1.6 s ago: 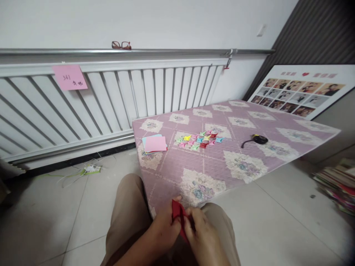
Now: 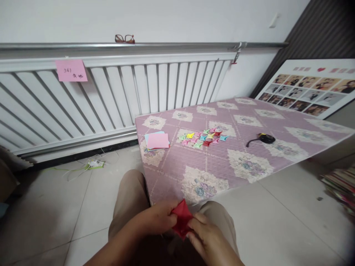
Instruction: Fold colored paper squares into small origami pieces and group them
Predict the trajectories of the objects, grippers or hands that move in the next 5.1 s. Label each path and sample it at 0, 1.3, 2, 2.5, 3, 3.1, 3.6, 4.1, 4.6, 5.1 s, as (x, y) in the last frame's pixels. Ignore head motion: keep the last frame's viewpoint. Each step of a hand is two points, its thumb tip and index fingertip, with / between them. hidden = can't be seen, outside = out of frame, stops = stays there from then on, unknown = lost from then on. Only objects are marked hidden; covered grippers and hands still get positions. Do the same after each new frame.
red origami paper: (182, 219) (192, 209) (198, 208) (207, 201) (225, 200) (235, 197) (233, 195) (212, 188) (195, 182) (184, 181)
left hand: (178, 220)/(185, 222) (191, 222)/(191, 223) unknown
right hand: (190, 230)/(186, 235) (194, 212)/(192, 220) (201, 204)/(198, 206) unknown

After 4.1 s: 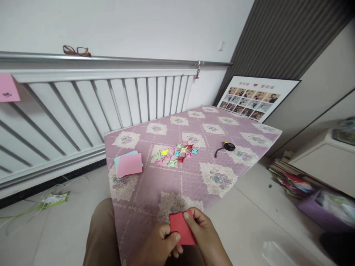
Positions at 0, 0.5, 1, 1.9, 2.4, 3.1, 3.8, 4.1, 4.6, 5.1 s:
red origami paper: (182, 228) (166, 220) (155, 217) (157, 218) (158, 214) (159, 216) (155, 216) stops
left hand: (181, 233)/(181, 242) (163, 233)/(163, 238) (148, 230)/(149, 235) (156, 251)/(159, 221) (157, 251)/(159, 221) (148, 257)/(158, 226) (151, 256)/(157, 225) (151, 253)/(151, 215) (152, 250)/(150, 213) (150, 252)/(153, 221)
right hand: (185, 211)/(186, 222) (168, 205)/(171, 216) (157, 203)/(160, 210) (164, 204)/(163, 197) (161, 245)/(156, 221) (170, 243)/(165, 220) (159, 231)/(157, 209) (156, 224)/(156, 207) (155, 222)/(156, 207) (156, 225)/(158, 208)

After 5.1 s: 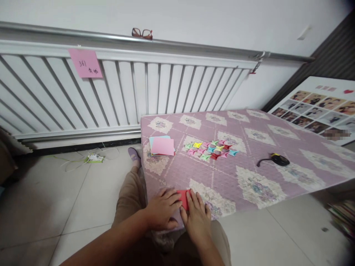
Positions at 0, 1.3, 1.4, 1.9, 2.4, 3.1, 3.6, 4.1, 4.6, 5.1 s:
red origami paper: (183, 199) (186, 201) (186, 200) (177, 199) (172, 197) (169, 196) (168, 196) (168, 197) (170, 199) (170, 200)
left hand: (179, 225)/(183, 201) (184, 195)/(181, 189) (184, 196)/(182, 189) (168, 197)/(170, 190) (169, 209)/(174, 205) (171, 228)/(174, 208) (173, 228)/(173, 208) (171, 228)/(173, 208) (166, 208)/(167, 205) (164, 197)/(164, 196)
right hand: (184, 207)/(187, 193) (184, 208)/(190, 192) (184, 208)/(191, 192) (183, 210)/(188, 194) (171, 225)/(164, 209) (171, 192)/(171, 182) (171, 192)/(170, 184) (173, 195)/(172, 197) (175, 199)/(175, 201) (176, 200)/(176, 201)

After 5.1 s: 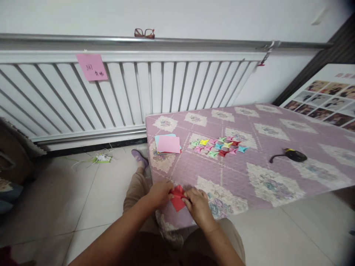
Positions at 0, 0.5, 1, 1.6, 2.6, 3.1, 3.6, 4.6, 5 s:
left hand: (171, 195)/(171, 193) (172, 195)/(172, 194) (169, 197)/(171, 199) (169, 199)/(171, 200) (169, 201)/(171, 200) (171, 203)/(175, 197) (173, 205)/(179, 198) (163, 201)/(170, 195) (160, 199)/(166, 192)
right hand: (184, 197)/(184, 199) (184, 196)/(184, 197) (187, 198)/(185, 202) (186, 201)/(184, 204) (188, 203)/(184, 204) (189, 204)/(184, 203) (194, 206)/(188, 200) (180, 213)/(176, 202) (180, 213)/(176, 202)

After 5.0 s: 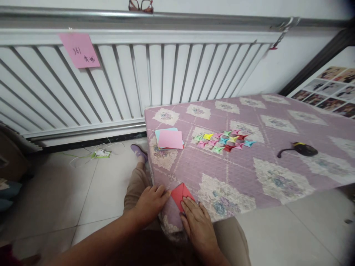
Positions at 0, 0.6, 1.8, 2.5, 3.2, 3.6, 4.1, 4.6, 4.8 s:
left hand: (163, 199)/(170, 191) (183, 223)/(184, 202) (184, 224)/(187, 205) (185, 225)/(187, 205) (185, 226)/(187, 205) (180, 217)/(185, 201) (183, 196)/(183, 195) (183, 198)/(182, 199) (182, 199)/(181, 200)
right hand: (185, 213)/(180, 202) (187, 214)/(180, 203) (188, 192)/(190, 191) (190, 194)/(189, 193) (191, 194)/(189, 192) (192, 198)/(190, 200) (192, 199)/(189, 200) (192, 200)/(191, 203) (191, 201)/(191, 204)

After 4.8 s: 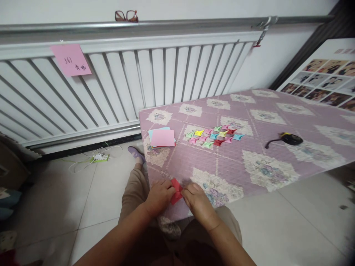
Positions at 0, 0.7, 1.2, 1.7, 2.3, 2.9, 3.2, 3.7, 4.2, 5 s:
left hand: (174, 192)/(173, 194) (176, 199)/(176, 196) (176, 199)/(176, 196) (175, 199)/(178, 195) (171, 198)/(175, 197) (166, 205)/(170, 192) (165, 203)/(167, 189) (171, 203)/(178, 195) (172, 205)/(179, 195) (168, 190)/(169, 183)
right hand: (181, 193)/(182, 197) (182, 196)/(180, 196) (183, 196)/(179, 195) (189, 197)/(183, 192) (178, 205)/(174, 196) (172, 218)/(172, 197) (171, 219)/(172, 196) (172, 222)/(171, 202) (184, 199)/(179, 201) (183, 193)/(182, 188)

